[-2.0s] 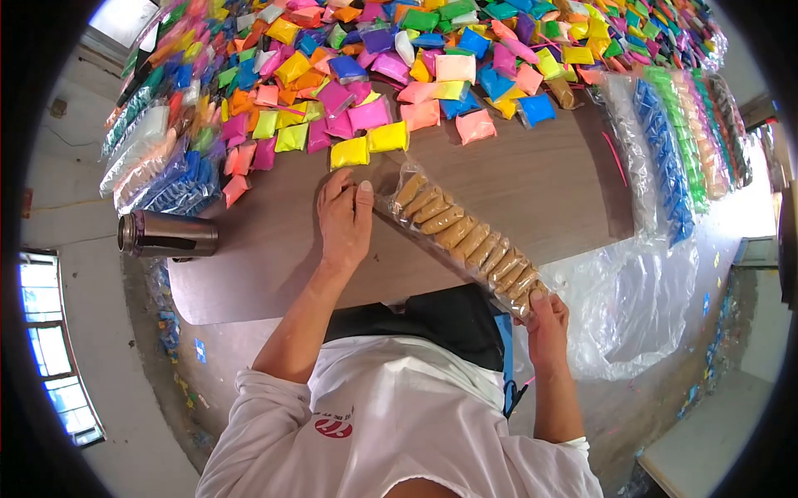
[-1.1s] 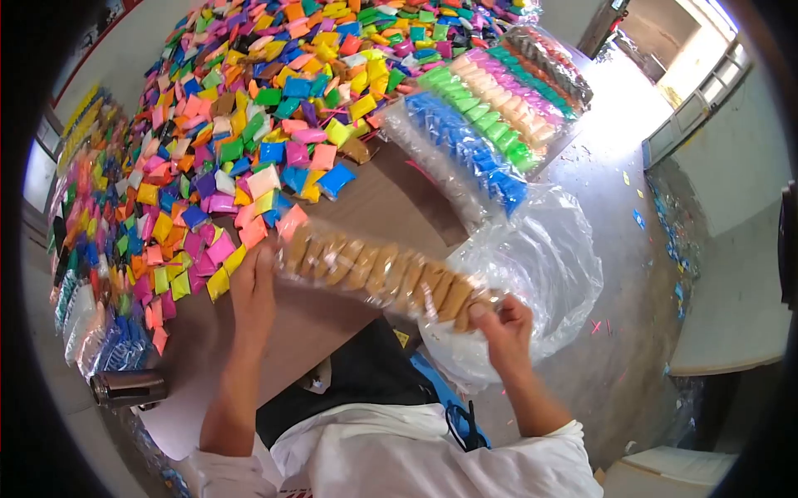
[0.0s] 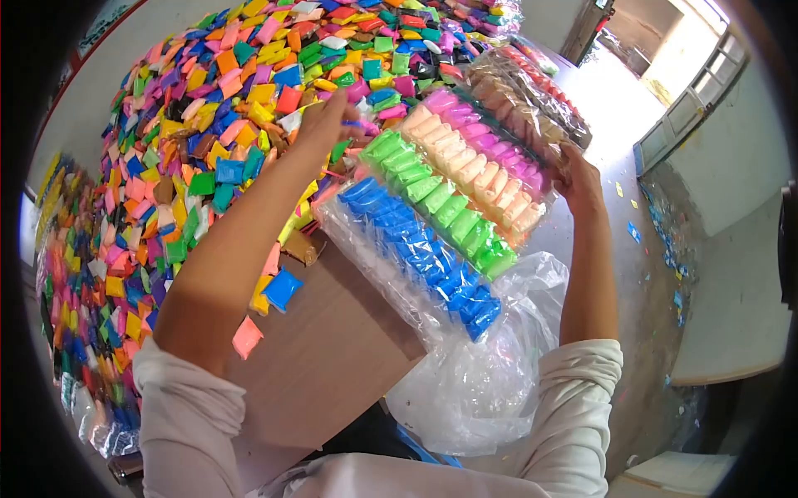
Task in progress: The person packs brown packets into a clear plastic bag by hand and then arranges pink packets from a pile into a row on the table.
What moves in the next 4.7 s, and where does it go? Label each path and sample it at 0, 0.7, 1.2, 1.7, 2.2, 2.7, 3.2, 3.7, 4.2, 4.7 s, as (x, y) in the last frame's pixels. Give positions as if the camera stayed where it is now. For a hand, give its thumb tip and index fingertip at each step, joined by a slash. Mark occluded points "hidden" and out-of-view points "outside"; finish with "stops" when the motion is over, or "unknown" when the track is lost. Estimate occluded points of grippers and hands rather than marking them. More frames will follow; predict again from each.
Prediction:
clear bag of brown packets: (517, 102) (507, 117) stops
pink packet: (247, 337) (247, 337) (247, 337) (247, 337) (245, 338) (249, 386) (250, 394) (250, 392) (239, 435) (241, 450)
left hand: (344, 88)/(353, 112) (240, 400)/(255, 410) (224, 437)/(237, 446) (225, 443)/(239, 455) (226, 445)/(241, 455) (230, 442)/(246, 453) (259, 466)/(274, 468) (272, 476)/(277, 472) (223, 459)/(252, 461) (232, 463)/(251, 458)
right hand: (562, 143)/(556, 150) (582, 166)/(574, 161) (266, 412)/(260, 402) (265, 406)/(260, 397) (235, 359)/(228, 341) (246, 409)/(239, 393) (248, 407)/(242, 396) (246, 405)/(245, 383) (225, 443)/(225, 426) (229, 453)/(232, 450)

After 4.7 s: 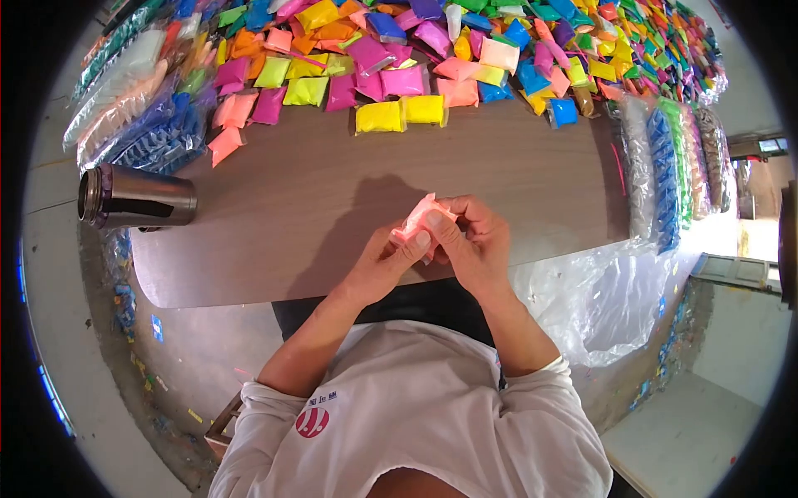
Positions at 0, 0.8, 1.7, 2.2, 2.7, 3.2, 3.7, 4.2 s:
pink packet: (423, 224) (412, 211) (378, 157) (242, 192) (236, 199) stops
pink packet: (224, 146) (224, 146) (224, 146) (224, 146) (217, 151) (265, 139) (369, 139) (298, 199)
left hand: (425, 234)/(439, 240) (406, 228)/(430, 229) (414, 235)/(422, 263) (363, 217)/(395, 249) (376, 217)/(401, 247) (379, 221)/(395, 251) (377, 217)/(393, 251) (373, 221)/(390, 252)
right hand: (434, 216)/(430, 216) (412, 214)/(409, 203) (393, 151)/(394, 130) (249, 180)/(259, 169) (217, 156)/(214, 144) (263, 154)/(273, 131) (363, 124)/(364, 125) (290, 205)/(307, 184)

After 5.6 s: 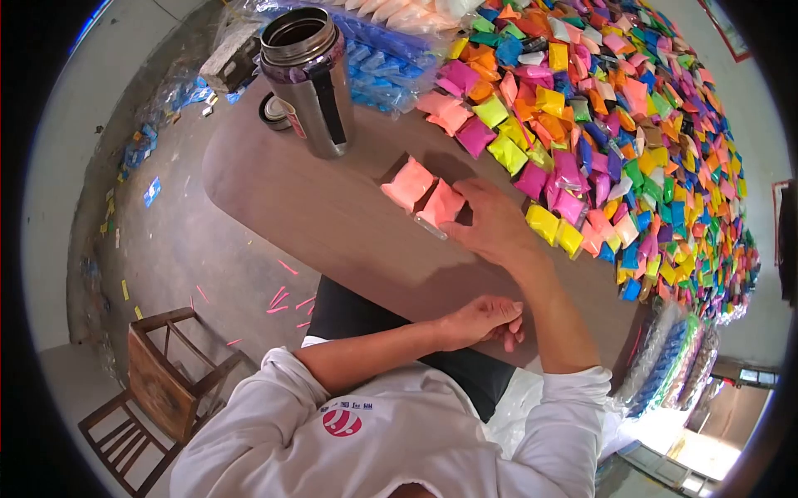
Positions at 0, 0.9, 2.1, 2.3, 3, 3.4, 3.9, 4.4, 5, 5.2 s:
pink packet: (449, 116) (483, 125) (475, 230) stops
pink packet: (431, 103) (431, 103) (431, 103) (431, 103) (431, 103) (431, 103) (431, 103) (431, 103) (431, 103) (458, 119)
left hand: (519, 303)/(511, 331) (516, 303)/(511, 329) (519, 302)/(511, 330) (519, 303)/(511, 330) (515, 300)/(511, 328) (524, 319)/(510, 341) (521, 307)/(511, 334) stops
right hand: (449, 222)/(459, 184) (476, 130)/(487, 119) (481, 232)/(493, 216) (487, 235)/(502, 214) (472, 235)/(482, 226) (498, 257)/(506, 249) (572, 312)/(565, 310) (605, 355)/(609, 351) (505, 142)/(508, 133) (457, 121)/(467, 106)

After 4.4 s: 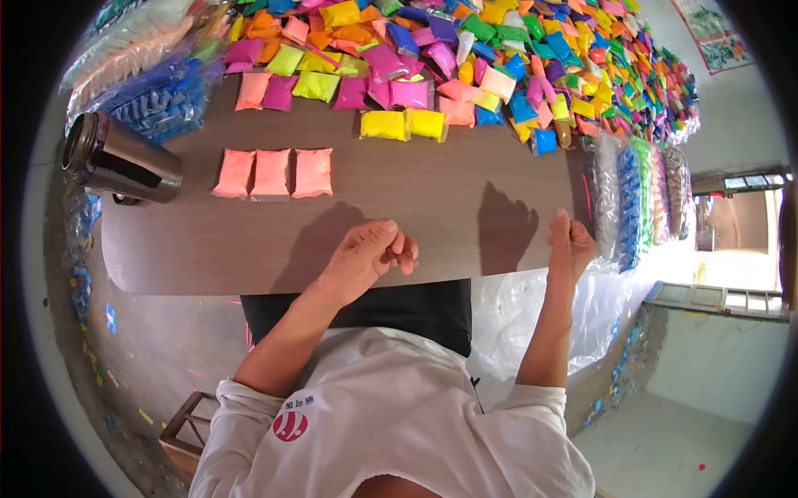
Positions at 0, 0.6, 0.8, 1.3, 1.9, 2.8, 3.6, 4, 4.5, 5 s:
pink packet: (253, 90) (253, 90) (250, 92) (302, 71) (435, 131) (403, 172) (365, 172) (356, 172) stops
pink packet: (456, 112) (456, 112) (456, 112) (456, 112) (456, 112) (456, 112) (456, 112) (456, 112) (454, 110) (488, 132)
right hand: (548, 222)/(552, 215) (275, 81)/(280, 71) (250, 92)/(255, 73) (294, 75)/(306, 78) (451, 127)/(448, 135) (416, 176)/(418, 167) (378, 178)/(388, 167) (371, 180)/(375, 161) (468, 128)/(466, 106) (498, 135)/(490, 131)

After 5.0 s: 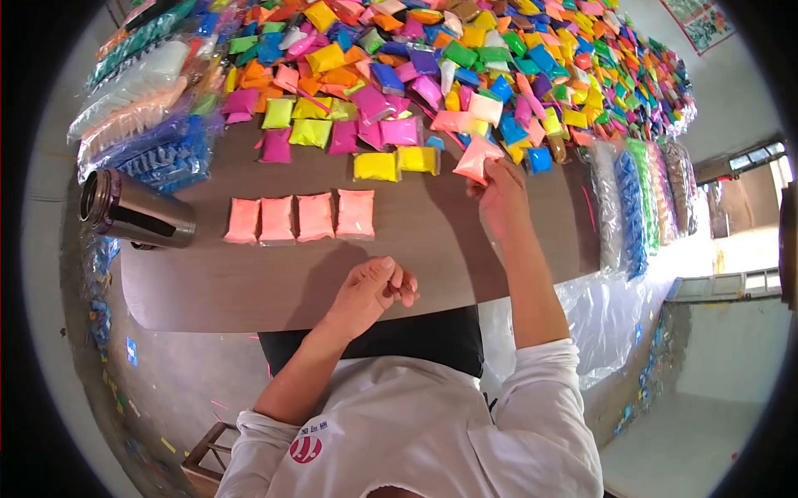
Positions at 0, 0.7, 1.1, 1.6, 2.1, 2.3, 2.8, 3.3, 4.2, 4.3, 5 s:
pink packet: (478, 159) (459, 203) (438, 220) (415, 228) (395, 217) stops
pink packet: (451, 122) (451, 122) (451, 122) (451, 122) (451, 122) (451, 122) (451, 122) (448, 122) (462, 203) (447, 211) (431, 212)
right hand: (486, 162)/(478, 159) (463, 200)/(452, 199) (444, 215)/(444, 201) (421, 229)/(430, 222) (396, 213)/(415, 215) (401, 215)/(414, 214) (576, 318)/(578, 322) (454, 129)/(460, 109) (470, 199)/(462, 205) (458, 202)/(455, 209) (435, 209)/(444, 201)

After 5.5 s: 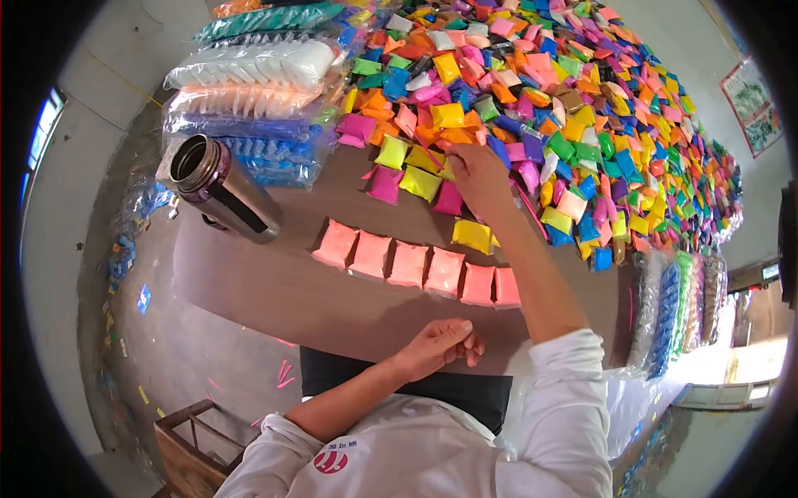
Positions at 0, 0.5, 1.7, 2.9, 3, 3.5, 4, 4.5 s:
right hand: (452, 158)/(453, 151) (449, 137)/(460, 138) (541, 278)/(542, 272) (567, 307)/(555, 320) (565, 307)/(554, 318) (559, 308)/(551, 312) (537, 312)/(551, 301) (548, 315)/(557, 302)

